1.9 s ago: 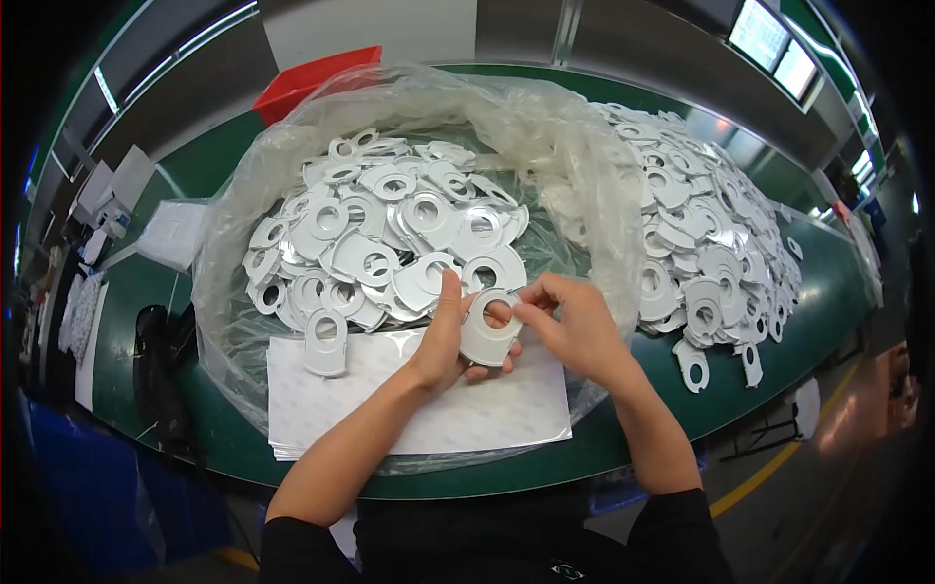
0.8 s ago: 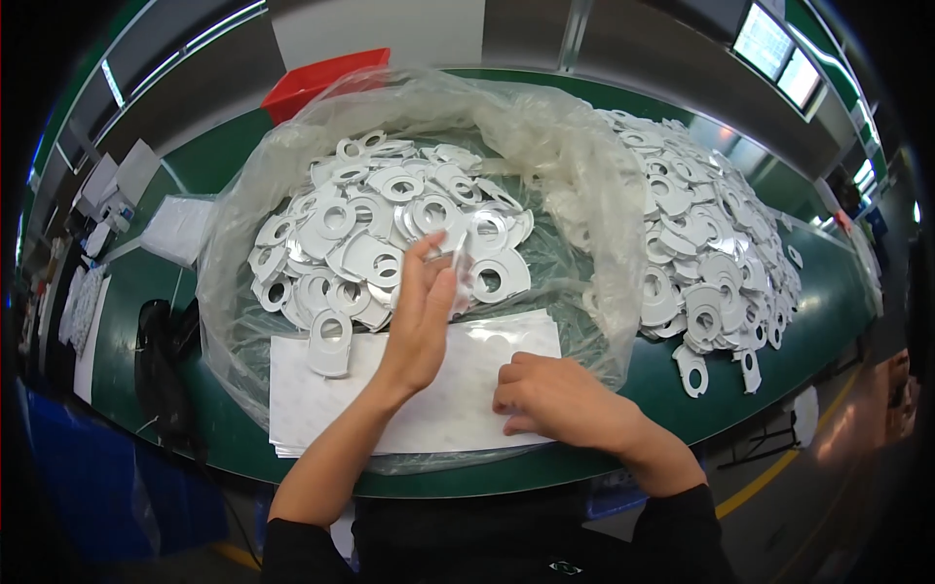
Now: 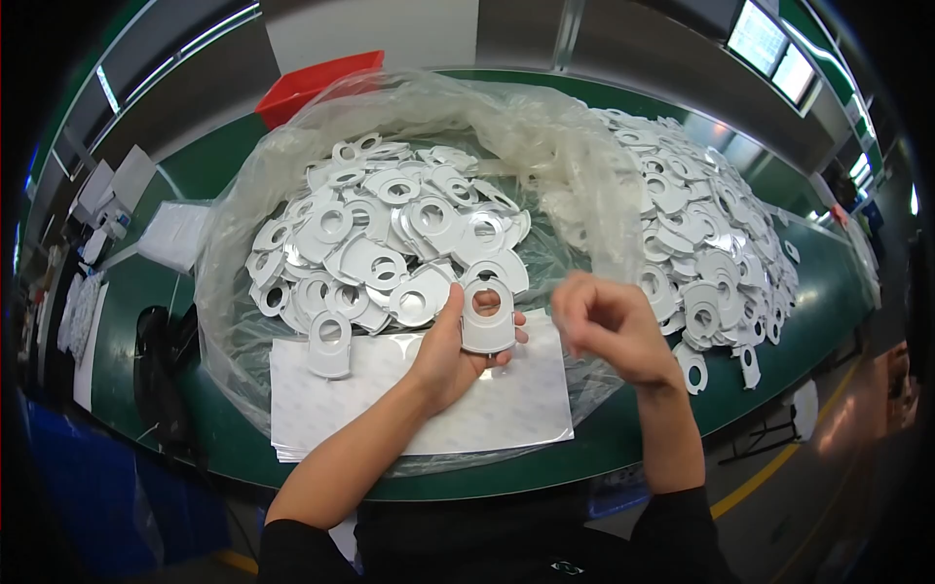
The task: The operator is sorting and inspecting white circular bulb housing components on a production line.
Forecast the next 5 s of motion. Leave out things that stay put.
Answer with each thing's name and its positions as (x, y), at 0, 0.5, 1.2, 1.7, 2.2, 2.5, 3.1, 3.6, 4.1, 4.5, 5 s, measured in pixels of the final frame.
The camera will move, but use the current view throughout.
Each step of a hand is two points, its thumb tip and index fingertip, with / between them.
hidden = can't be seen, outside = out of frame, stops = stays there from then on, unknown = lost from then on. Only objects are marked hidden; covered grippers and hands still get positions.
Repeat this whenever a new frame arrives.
white plastic housing plate: (488, 317) (489, 319) (489, 320) (490, 321) (490, 323) (499, 329) (500, 336) (501, 345) (698, 180) hidden hidden
white plastic housing plate: (419, 296) (419, 296) (419, 296) (419, 296) (419, 296) (419, 296) (419, 296) (419, 296) (431, 293) (429, 288) (442, 301)
translucent adhesive ring: (541, 304) (491, 302) (490, 304) (491, 305) (488, 307) (499, 315) (503, 322) (505, 331) (704, 190) hidden hidden
left hand: (449, 283)/(504, 297) (453, 284)/(511, 305) (454, 284)/(512, 306) (476, 292)/(511, 308) (494, 316)/(505, 310) (507, 328)/(519, 321) (449, 280)/(524, 329) (460, 281)/(513, 343) (461, 307)/(444, 266) (430, 307)/(416, 279) (460, 301)/(448, 295)
right hand: (559, 340)/(567, 338) (510, 306)/(510, 311) (509, 304)/(511, 312) (507, 307)/(508, 313) (517, 296)/(521, 278) (521, 300)/(518, 300) (507, 334)/(538, 309) (520, 314)/(529, 315) (711, 222)/(696, 211) (507, 345)/(500, 322) (486, 409)/(484, 377)

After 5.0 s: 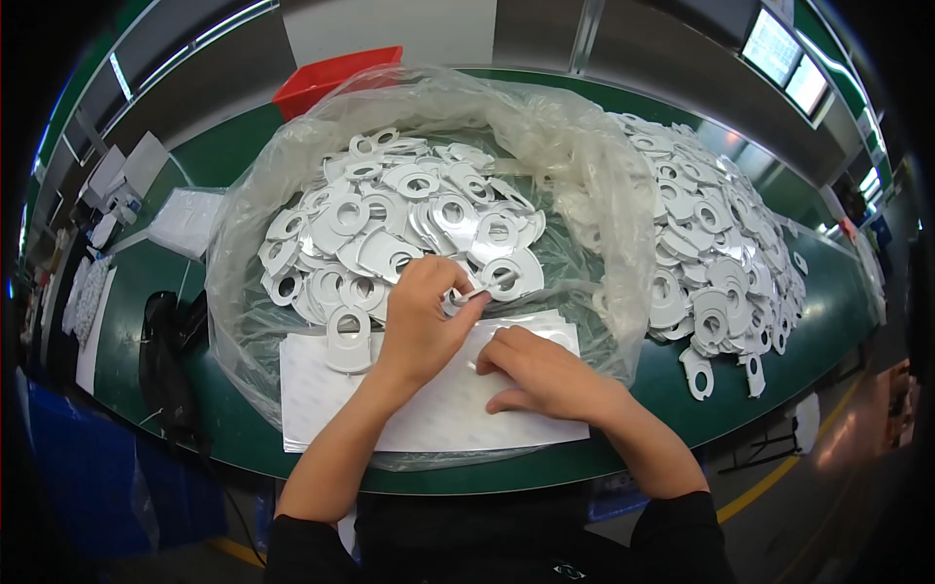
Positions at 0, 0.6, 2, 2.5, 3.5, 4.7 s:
white plastic housing plate: (454, 296) (471, 296) (496, 317) (495, 317) (502, 324) (500, 343)
translucent adhesive ring: hidden hidden (500, 300) (497, 303) (505, 310) (508, 328)
left hand: (473, 297)/(461, 291) (458, 285)/(481, 280) (464, 278)/(519, 303) (463, 275)/(519, 302) (514, 320)/(522, 311) (461, 273)/(518, 325)
right hand: (494, 406)/(494, 373) (501, 400)/(499, 378) (520, 305)/(527, 287) (518, 306)/(526, 292) (529, 301)/(525, 301) (528, 322)/(541, 322)

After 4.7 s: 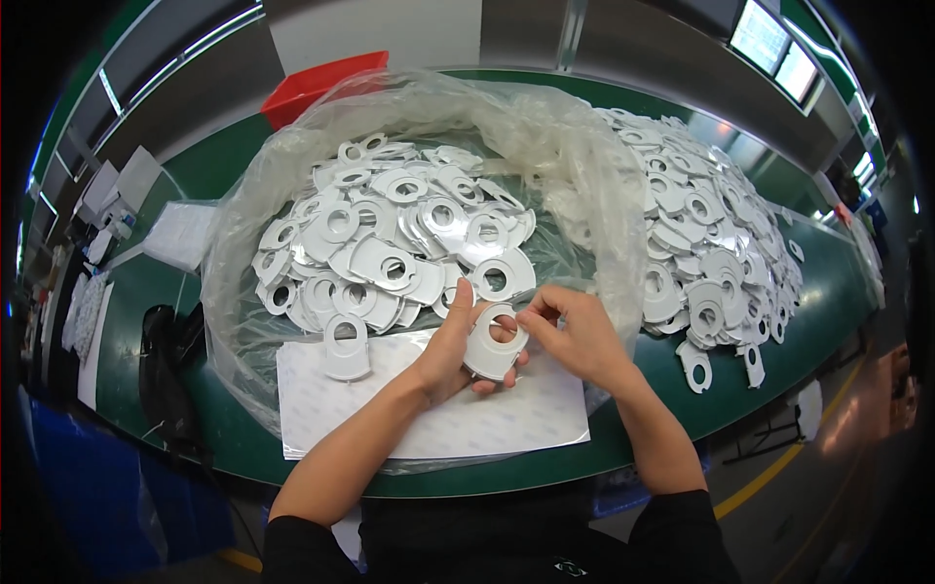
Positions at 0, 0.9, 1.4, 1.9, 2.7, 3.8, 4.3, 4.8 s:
white plastic housing plate: (383, 264) (379, 268) (496, 317) (490, 309) (493, 316) (493, 319) (496, 324) (506, 337)
translucent adhesive ring: hidden hidden hidden hidden (495, 296) (491, 304) (496, 309) (511, 324)
left hand: (453, 276)/(512, 325) (413, 280)/(400, 269) (460, 280)/(516, 293) (450, 275)/(507, 284) (455, 277)/(519, 299) (494, 312)/(510, 305) (504, 316)/(516, 303) (477, 290)/(526, 304)
right hand: (521, 321)/(535, 321) (517, 369)/(510, 349) (504, 437)/(493, 413) (515, 452)/(507, 441) (514, 295)/(521, 284) (521, 306)/(524, 285) (522, 302)/(514, 294) (516, 304)/(534, 314)

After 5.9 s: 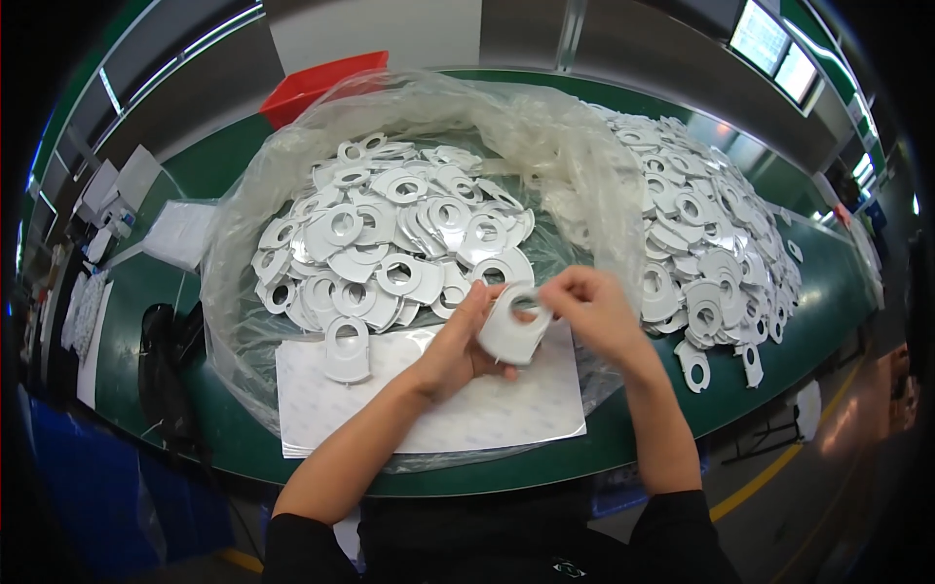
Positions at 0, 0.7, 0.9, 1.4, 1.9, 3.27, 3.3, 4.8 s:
white plastic housing plate: (409, 277) (407, 282) (426, 274) (465, 294) (478, 303) (485, 311) (485, 311) (499, 327)
translucent adhesive ring: hidden hidden hidden hidden (522, 302) (485, 296) (485, 296) (505, 312)
left hand: (471, 276)/(517, 288) (414, 285)/(408, 271) (440, 274)/(438, 280) (411, 267)/(474, 270) (425, 268)/(494, 277) (481, 293)/(504, 299) (485, 297)/(503, 299) (454, 278)/(520, 319)
right hand: (549, 285)/(551, 292) (489, 360)/(494, 333) (495, 364)/(503, 334) (499, 371)/(507, 353) (543, 311)/(543, 312) (510, 299)/(510, 304) (509, 299)/(510, 304) (506, 319)/(537, 306)

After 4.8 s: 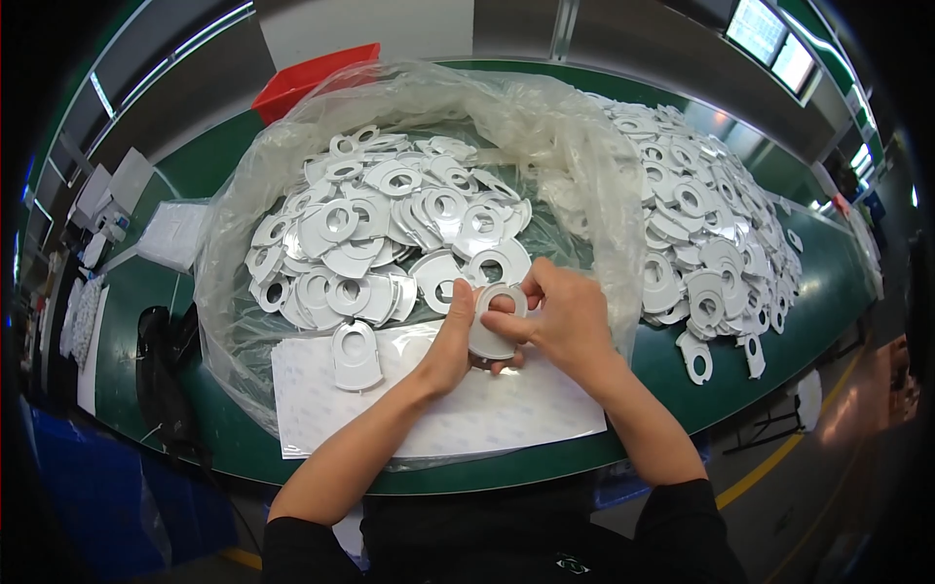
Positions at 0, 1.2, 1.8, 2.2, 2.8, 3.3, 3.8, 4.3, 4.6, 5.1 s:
white plastic housing plate: (497, 321) (495, 318) (490, 311) (541, 254) hidden hidden hidden hidden hidden hidden
white plastic housing plate: (356, 356) (356, 356) (356, 356) (356, 356) (357, 348) (448, 283) (453, 296) (461, 312) (468, 321) (463, 314)
translucent adhesive ring: (503, 305) (499, 305) (493, 296) (551, 236) hidden hidden hidden hidden hidden hidden
translucent adhesive ring: hidden hidden hidden hidden hidden hidden (476, 349) (531, 240) (533, 254) (500, 268)
left hand: (450, 272)/(518, 312) (447, 271)/(512, 306) (438, 268)/(503, 297) (468, 259)/(494, 250) (375, 351)/(341, 309) (414, 256)/(460, 248) (410, 264)/(478, 264) (415, 280)/(489, 291) (425, 290)/(499, 295) (435, 291)/(491, 295)
right hand: (503, 313)/(535, 299) (521, 300)/(522, 294) (496, 303)/(511, 289) (593, 232)/(584, 232) (487, 380)/(479, 354) (495, 399)/(479, 371) (499, 345)/(507, 324) (550, 252)/(567, 230) (554, 262)/(573, 237) (526, 270)/(540, 246)

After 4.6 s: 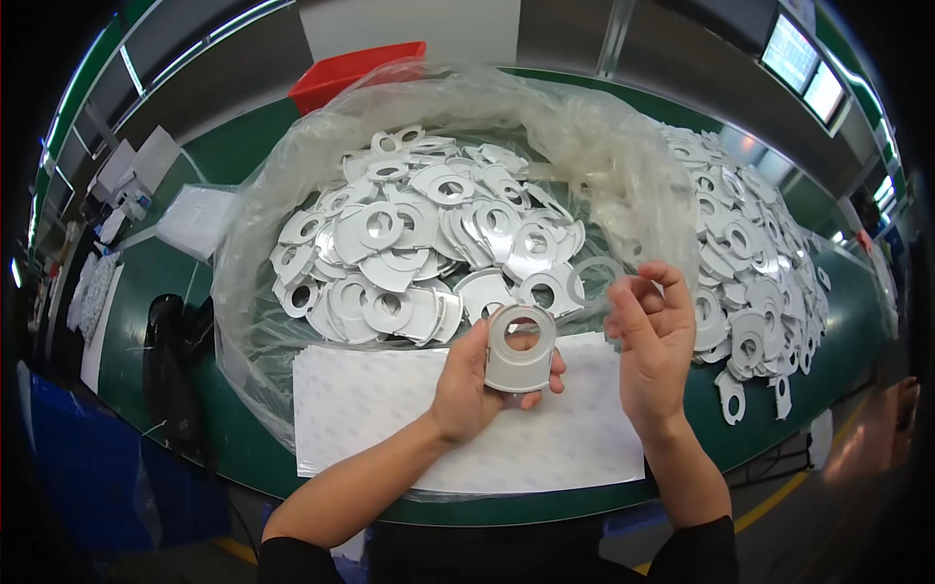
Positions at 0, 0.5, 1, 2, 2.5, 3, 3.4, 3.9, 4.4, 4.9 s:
white plastic housing plate: (520, 349) (513, 340) (511, 336) (510, 339) (509, 338) (518, 344) (528, 354) (528, 358) (570, 308) hidden
translucent adhesive ring: (596, 283) (558, 294) (536, 302) (512, 323) (508, 320) (519, 328) (533, 339) (533, 341) (585, 288) hidden
left hand: (476, 312)/(552, 322) (485, 312)/(542, 321) (473, 295)/(539, 320) (464, 292)/(538, 325) (515, 326)/(528, 327) (527, 334)/(534, 314) (521, 323)/(545, 314) (490, 299)/(546, 313) (531, 322)/(524, 279) (388, 250)/(366, 203)
right hand: (619, 294)/(637, 269) (586, 299)/(600, 274) (562, 312)/(576, 284) (537, 330)/(552, 307) (545, 339)/(546, 311) (552, 321)/(543, 311) (544, 322)/(555, 324) (550, 347)/(567, 334) (626, 269)/(621, 282) (576, 343)/(574, 318)

